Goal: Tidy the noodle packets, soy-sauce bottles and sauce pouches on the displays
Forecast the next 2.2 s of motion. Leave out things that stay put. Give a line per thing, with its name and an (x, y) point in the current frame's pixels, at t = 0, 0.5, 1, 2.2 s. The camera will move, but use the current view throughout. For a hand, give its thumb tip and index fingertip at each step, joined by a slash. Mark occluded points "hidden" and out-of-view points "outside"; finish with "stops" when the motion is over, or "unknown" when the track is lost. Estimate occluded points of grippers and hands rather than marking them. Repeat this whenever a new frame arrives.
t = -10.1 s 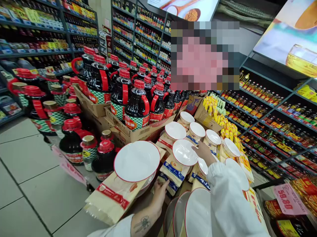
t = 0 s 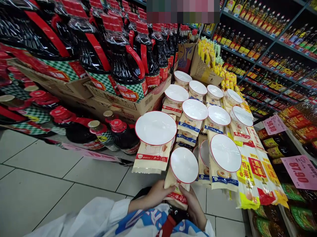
red-label noodle packet with white bowl: (181, 175) (179, 187) (179, 186) (179, 173)
left hand: (177, 187)/(176, 187) (167, 208)/(170, 191) (173, 195)/(173, 183) (177, 179)/(174, 172)
right hand: (180, 185)/(178, 179) (175, 204)/(177, 191) (191, 235)/outside (182, 192)/(179, 183)

